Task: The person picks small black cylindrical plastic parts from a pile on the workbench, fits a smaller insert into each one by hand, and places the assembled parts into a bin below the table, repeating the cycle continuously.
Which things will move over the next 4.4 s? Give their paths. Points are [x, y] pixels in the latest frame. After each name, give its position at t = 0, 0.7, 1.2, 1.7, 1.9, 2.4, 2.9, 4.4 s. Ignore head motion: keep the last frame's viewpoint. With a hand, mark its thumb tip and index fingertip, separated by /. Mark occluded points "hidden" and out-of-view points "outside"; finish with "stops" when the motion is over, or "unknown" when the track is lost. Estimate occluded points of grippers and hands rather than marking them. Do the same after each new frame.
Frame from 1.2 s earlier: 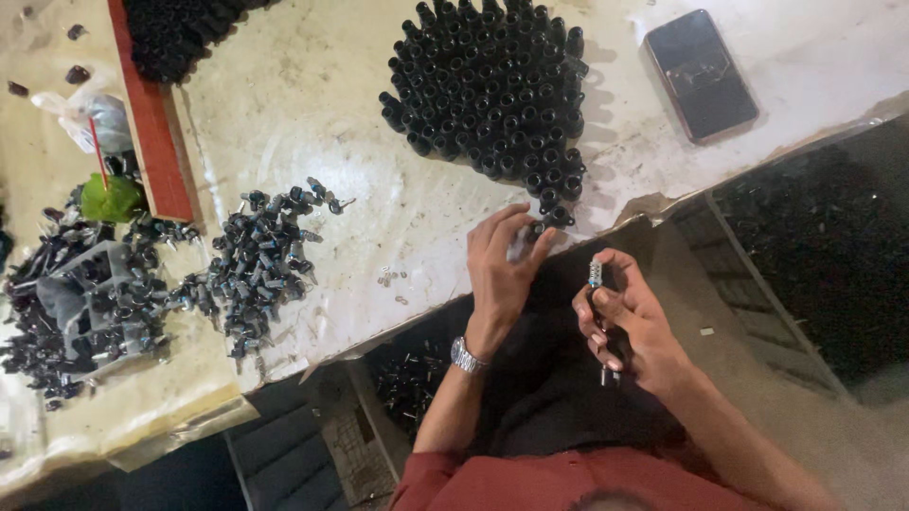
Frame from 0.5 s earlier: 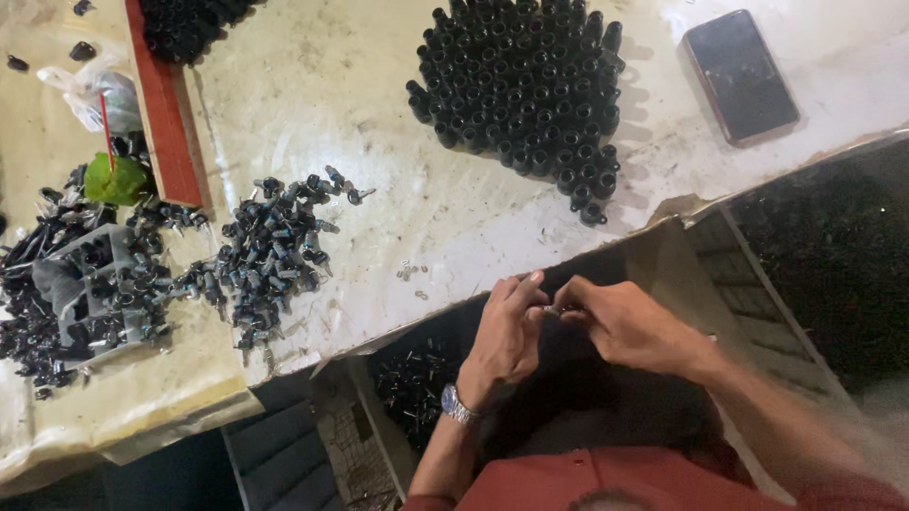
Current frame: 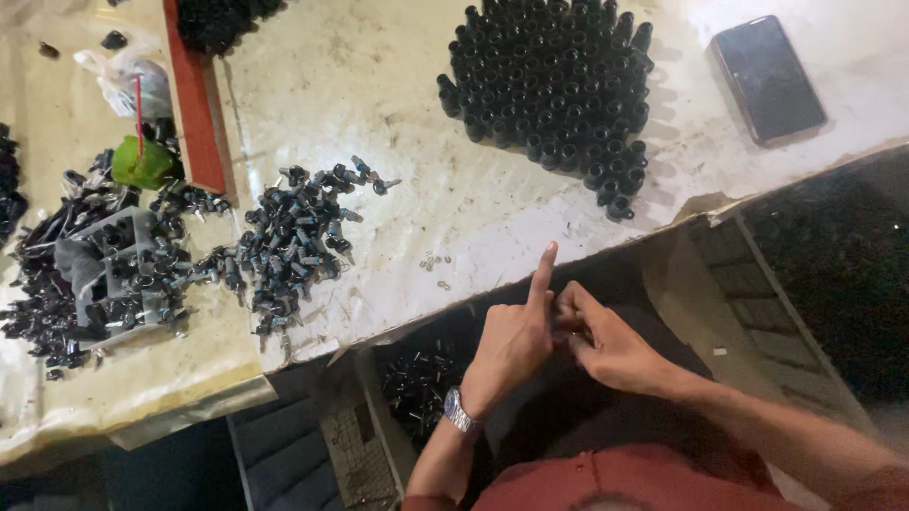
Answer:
grey lock insert with key: hidden hidden hidden [401, 258] [451, 288] [487, 296] [543, 328] [527, 315]
black cylindrical plastic housing: [619, 210] [619, 210] [619, 210] [619, 210] [619, 210] [619, 210] [619, 210] [503, 313]
left hand: [552, 322]/[541, 250] [377, 395]/[369, 368] [373, 153]/[353, 161] [395, 255]/[400, 246] [439, 288]/[455, 278] [473, 299]/[485, 290] [536, 337]/[542, 334] [508, 325]/[490, 280]
right hand: [553, 335]/[558, 317] [460, 287]/[443, 261] [434, 266]/[423, 252] [458, 250]/[445, 237] [490, 267]/[484, 247] [501, 289]/[501, 283] [554, 327]/[545, 318] [510, 316]/[514, 309]

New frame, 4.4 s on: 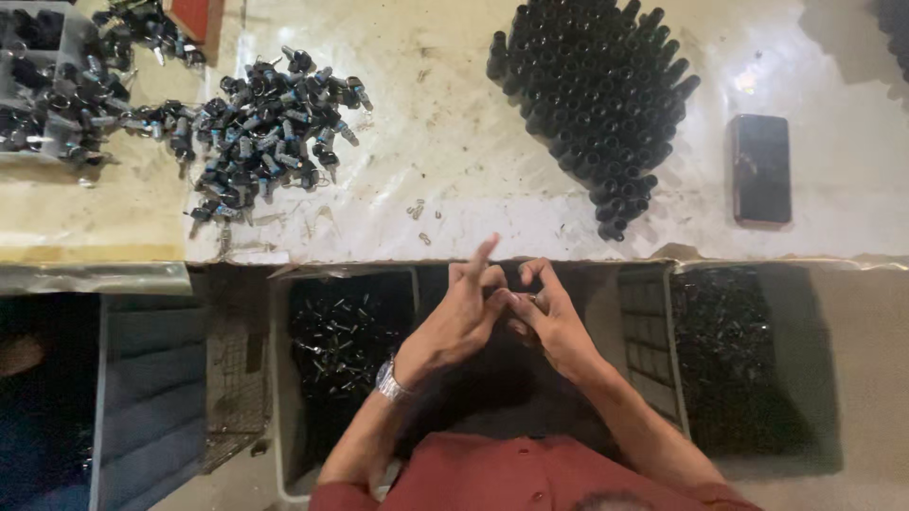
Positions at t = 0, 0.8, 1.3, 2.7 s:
left hand: [499, 303]/[498, 253] [370, 194]/[382, 199] unknown
right hand: [506, 296]/[510, 290] [553, 419]/[588, 419] [469, 259]/[463, 224] [542, 267]/[544, 259]

